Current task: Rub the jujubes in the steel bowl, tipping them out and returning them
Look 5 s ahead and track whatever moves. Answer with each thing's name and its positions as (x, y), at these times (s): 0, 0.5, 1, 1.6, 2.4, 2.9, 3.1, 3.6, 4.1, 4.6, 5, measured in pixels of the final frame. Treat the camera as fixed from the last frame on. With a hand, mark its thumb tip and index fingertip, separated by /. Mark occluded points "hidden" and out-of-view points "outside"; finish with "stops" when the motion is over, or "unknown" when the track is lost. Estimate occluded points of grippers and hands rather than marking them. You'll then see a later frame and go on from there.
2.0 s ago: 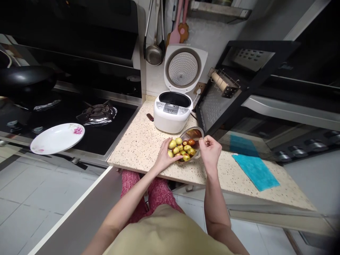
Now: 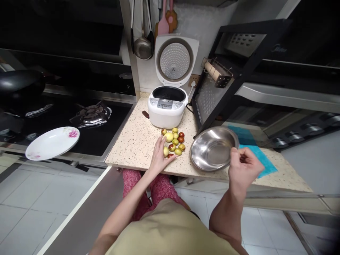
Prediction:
steel bowl: (214, 148) (163, 148) (128, 159) (138, 160) (150, 168) (148, 168) (148, 168) (149, 167) (150, 167) (150, 163) (151, 160)
small red mottled jujube: (171, 155) (168, 158) (166, 161) (168, 161) (154, 159) (154, 160) (153, 161) (153, 161) (154, 161) (153, 157) (153, 154)
round yellow-green jujube: (178, 152) (178, 152) (178, 152) (178, 152) (178, 152) (178, 152) (178, 152) (175, 153) (176, 156) (176, 152) (157, 163)
left hand: (177, 156)/(167, 136) (138, 154)/(138, 143) (117, 167)/(102, 152) (124, 168)/(114, 152) (134, 164)/(136, 152) (139, 180)/(141, 158) (138, 188)/(140, 160) unknown
right hand: (233, 149)/(236, 161) (184, 144)/(186, 153) (168, 155)/(169, 158) (167, 162)/(167, 160) (154, 162)/(150, 159) (157, 164)/(151, 162) (157, 160)/(153, 158) (177, 153)/(174, 150) (176, 158)/(175, 156) (174, 156)/(174, 151) (159, 166)/(153, 164)

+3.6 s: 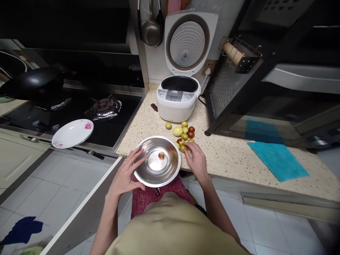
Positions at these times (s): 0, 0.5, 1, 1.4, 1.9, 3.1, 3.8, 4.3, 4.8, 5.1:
steel bowl: (156, 161) (157, 161) (157, 156) (158, 154) (157, 154) (153, 155) (165, 156) stops
small red mottled jujube: (160, 155) (161, 155) (160, 151) (161, 148) (161, 149) (157, 150) (168, 150) stops
round yellow-green jujube: (183, 148) (184, 151) (183, 148) (163, 158) (162, 158) (159, 160) (167, 157) stops
half red, half yellow jujube: (180, 142) (180, 142) (180, 142) (180, 142) (180, 142) hidden hidden (186, 139) (162, 152) (162, 151)
large pale yellow jujube: hidden hidden hidden hidden hidden (171, 135) hidden hidden (178, 133) (178, 133)
right hand: (186, 149)/(182, 145) (184, 153)/(183, 151) (182, 151)/(182, 147) (166, 160)/(160, 158) (168, 154)/(164, 151) (177, 137)/(171, 131) (187, 145)/(180, 140) (184, 143)/(183, 136) (164, 153)/(159, 150) (167, 150)/(163, 146)

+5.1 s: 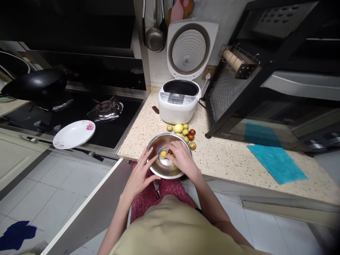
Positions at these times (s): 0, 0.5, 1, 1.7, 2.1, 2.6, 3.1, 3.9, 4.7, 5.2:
brownish yellow jujube: (192, 146) (193, 145) (194, 148) (194, 157) (185, 148) (175, 154) (175, 153) stops
dark red jujube: (191, 137) (191, 137) (191, 137) (191, 137) (191, 137) (191, 137) (190, 137) (196, 146) (162, 162) (161, 159)
right hand: (168, 152)/(164, 148) (197, 145)/(193, 141) (194, 150)/(192, 146) (193, 158)/(189, 154) (184, 152)/(182, 147) (180, 155)/(170, 153) (196, 143)/(189, 134) (196, 147)/(194, 145) (166, 164)/(158, 163) (169, 161)/(157, 159)

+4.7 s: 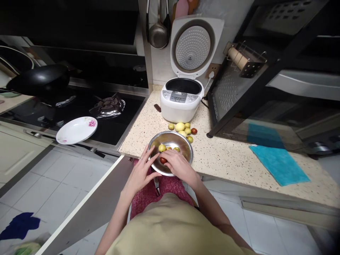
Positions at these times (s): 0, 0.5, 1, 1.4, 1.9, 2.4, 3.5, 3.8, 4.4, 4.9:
green jujube: (190, 139) (190, 139) (190, 139) (190, 139) (194, 141) (200, 142) (184, 154) (188, 156) (192, 157) (191, 156)
small olive-yellow jujube: (171, 126) (171, 126) (171, 126) (171, 126) (171, 126) (171, 126) (171, 126) (171, 126) (171, 126) (163, 130)
left hand: (161, 173)/(161, 153) (161, 173)/(161, 153) (160, 172)/(161, 153) (160, 172)/(161, 154) (160, 172)/(161, 153) (160, 172)/(161, 153) (152, 152)/(158, 142) (162, 131)/(167, 127) (171, 131)/(177, 127) (163, 134)/(168, 130)
right hand: (167, 162)/(159, 161) (170, 160)/(158, 157) (197, 144)/(190, 135) (194, 145)/(190, 136) (192, 145)/(189, 139) (196, 146)/(194, 138) (182, 160)/(179, 160) (182, 166)/(180, 167) (185, 167)/(182, 168) (183, 165)/(180, 167)

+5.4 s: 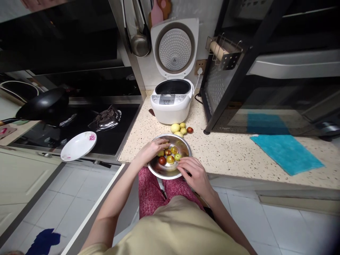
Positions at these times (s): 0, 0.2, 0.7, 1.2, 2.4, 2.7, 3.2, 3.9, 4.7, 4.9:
round yellow-green jujube: (171, 159) (171, 160) (170, 160) (170, 160) (170, 160) (170, 161) (170, 164) (169, 165) (173, 165) (174, 166)
red jujube: (190, 130) (190, 130) (190, 130) (190, 130) (180, 141) (174, 145) (176, 148) (178, 152) (183, 153) (183, 153)
small olive-yellow jujube: (160, 139) (161, 142) (165, 147) (164, 147) (163, 146) (162, 147) (163, 147) (165, 147) (169, 147) (170, 147)
small yellow-green jujube: (183, 131) (183, 131) (183, 131) (183, 131) (183, 131) (183, 131) (183, 131) (183, 131) (184, 137) (184, 138)
left hand: (163, 148)/(170, 146) (163, 149)/(171, 147) (163, 154)/(167, 147) (160, 165)/(164, 153) (161, 165)/(164, 153) (161, 165)/(164, 153) (161, 165)/(164, 153) (166, 154)/(172, 144) (184, 133)/(190, 137) (184, 134)/(191, 138)
right hand: (179, 167)/(176, 169) (179, 167)/(176, 169) (184, 160)/(181, 161) (193, 141)/(190, 132) (181, 143)/(175, 138) (179, 147)/(168, 141) (183, 156)/(173, 151) (182, 164)/(173, 156) (186, 169)/(177, 164) (188, 169)/(179, 163)

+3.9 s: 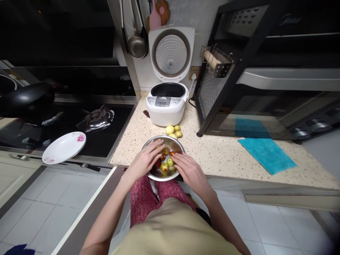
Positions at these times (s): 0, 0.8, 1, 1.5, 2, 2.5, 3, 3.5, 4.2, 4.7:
small yellow-green jujube: (178, 134) (179, 139) (179, 141) (180, 145) (166, 158) (167, 157) (168, 156) (168, 154) (168, 156) (169, 157)
left hand: (161, 156)/(167, 146) (179, 135)/(184, 139) (178, 136)/(185, 140) (181, 148)/(186, 144) (168, 163)/(173, 155) (167, 159)/(173, 154) (169, 160)/(173, 154) (167, 158)/(167, 156) (169, 149)/(174, 145) (181, 132)/(179, 132)
right hand: (176, 165)/(168, 158) (181, 171)/(172, 166) (182, 170)/(173, 165) (183, 170)/(173, 165) (175, 171)/(168, 165) (173, 171)/(166, 166) (173, 171)/(167, 166) (173, 171)/(166, 166) (174, 171)/(167, 166) (176, 172)/(170, 168)

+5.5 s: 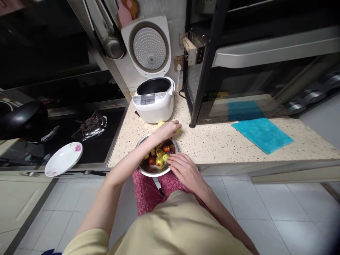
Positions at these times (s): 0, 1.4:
small yellow-green jujube: (177, 130) (150, 165)
left hand: (175, 133)/(179, 130) (154, 168)/(153, 162)

